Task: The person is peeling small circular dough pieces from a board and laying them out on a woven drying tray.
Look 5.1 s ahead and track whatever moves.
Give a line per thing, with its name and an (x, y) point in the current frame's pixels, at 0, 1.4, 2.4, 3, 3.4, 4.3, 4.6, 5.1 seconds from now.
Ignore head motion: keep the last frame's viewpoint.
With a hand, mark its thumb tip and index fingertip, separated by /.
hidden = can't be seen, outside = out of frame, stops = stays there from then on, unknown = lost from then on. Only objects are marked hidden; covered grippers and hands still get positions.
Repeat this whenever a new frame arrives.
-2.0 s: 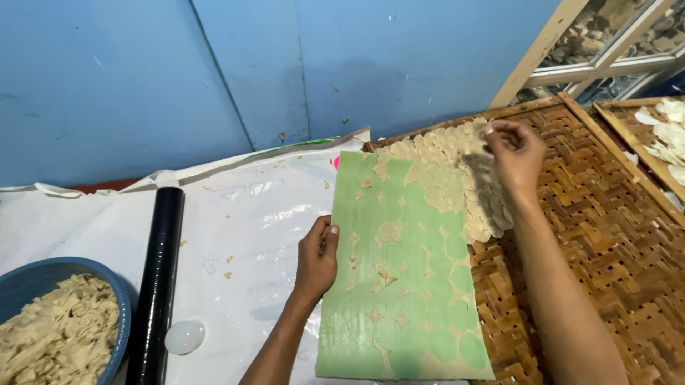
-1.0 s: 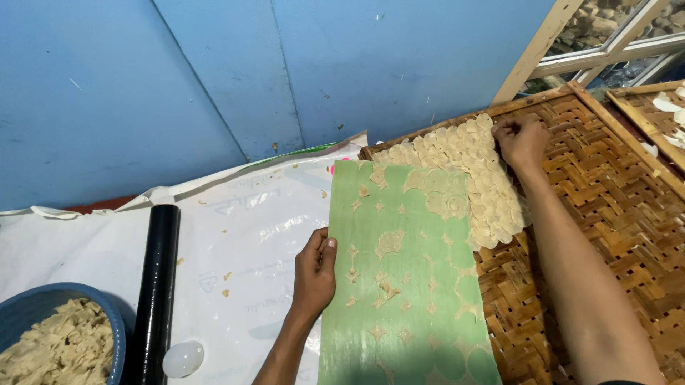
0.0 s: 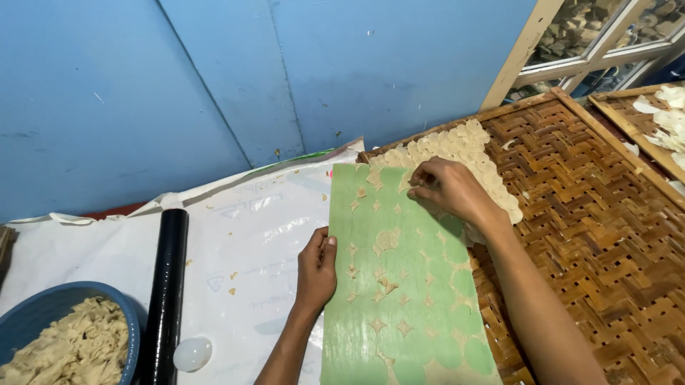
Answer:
round dough piece: (411, 183) (408, 177) (410, 173) (492, 136) (488, 146) stops
right hand: (418, 193)/(418, 183) (414, 176)/(414, 174) (415, 176)/(418, 176) (499, 145)/(495, 142) (493, 150)/(492, 147) (527, 141)/(530, 137) (507, 149)/(516, 147) (422, 188)/(415, 188)

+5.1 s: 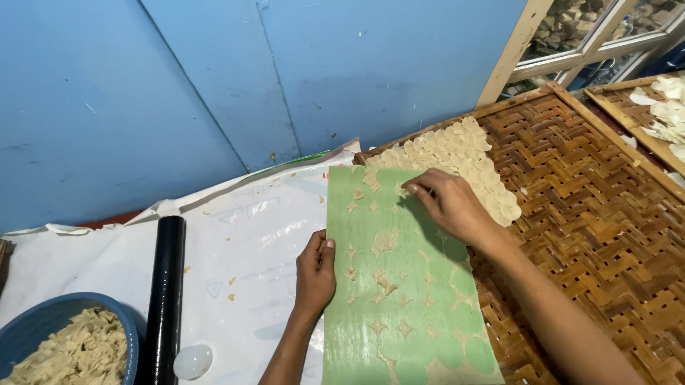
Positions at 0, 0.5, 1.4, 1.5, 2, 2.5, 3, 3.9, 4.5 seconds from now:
round dough piece: (385, 241) (385, 241) (385, 245) (385, 246) (386, 247) (414, 213) (489, 158) stops
right hand: (416, 190)/(409, 190) (412, 220)/(409, 214) (399, 249)/(404, 247) (399, 253)/(403, 253) (396, 248)/(397, 245) (423, 212)/(422, 203) (498, 159)/(494, 153) (499, 150)/(500, 145) (430, 212)/(432, 204)

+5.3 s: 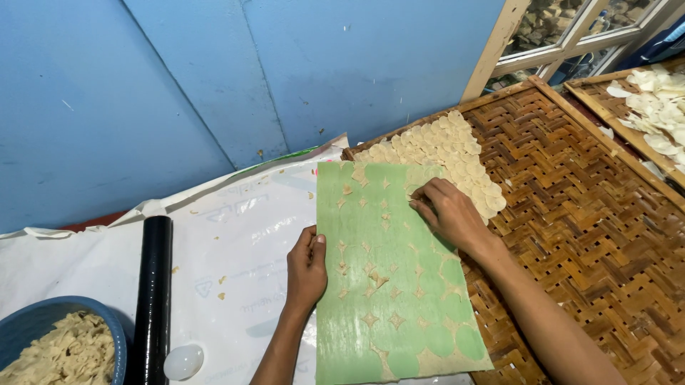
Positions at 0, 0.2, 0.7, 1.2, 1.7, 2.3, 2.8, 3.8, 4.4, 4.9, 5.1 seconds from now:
round dough piece: (416, 196) (416, 193) (486, 146) (482, 155) stops
round dough piece: (434, 188) (434, 188) (434, 188) (434, 188) (434, 188) (434, 188) (436, 187) (437, 188) (440, 192) (484, 173) (491, 166)
right hand: (417, 204)/(418, 199) (421, 197)/(420, 194) (493, 145)/(494, 143) (485, 157)/(487, 154) (487, 156)/(488, 152) (481, 160)/(480, 149) (444, 198)/(441, 192) (444, 197)/(443, 191) (447, 193)/(444, 187) (484, 178)/(484, 171) (492, 166)/(494, 161)

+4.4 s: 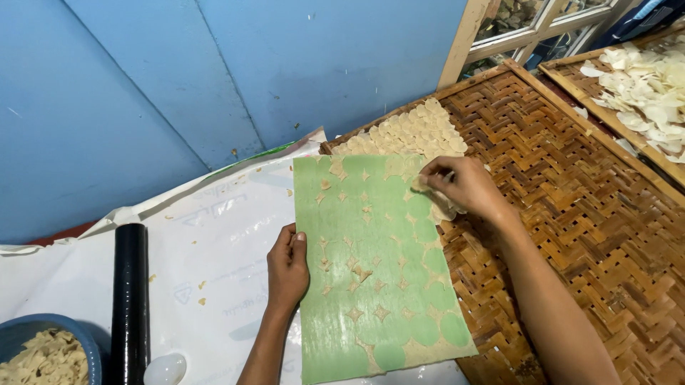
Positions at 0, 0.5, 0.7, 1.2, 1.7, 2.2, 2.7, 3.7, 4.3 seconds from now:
round dough piece: (421, 182) (465, 160) (471, 152) stops
round dough piece: (410, 164) (410, 164) (410, 164) (410, 164) (415, 164) (416, 164) (416, 163) (479, 163) (482, 160)
right hand: (427, 182)/(424, 177) (465, 165)/(464, 158) (472, 152)/(474, 147) (460, 149)/(462, 144) (424, 171)/(420, 162) (421, 170)/(424, 163) (421, 170)/(421, 166) (482, 167)/(481, 162) (488, 158)/(484, 156)

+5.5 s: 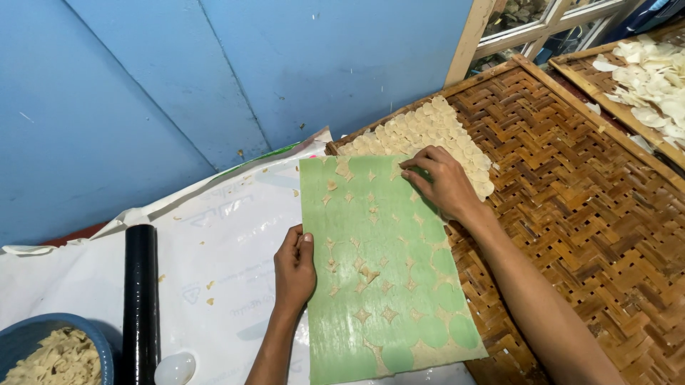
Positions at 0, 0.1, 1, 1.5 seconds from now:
round dough piece: (400, 165) (400, 165) (482, 142) (494, 169)
right hand: (407, 174)/(405, 168) (405, 175)/(405, 169) (487, 141)/(491, 136) (496, 170)/(497, 169)

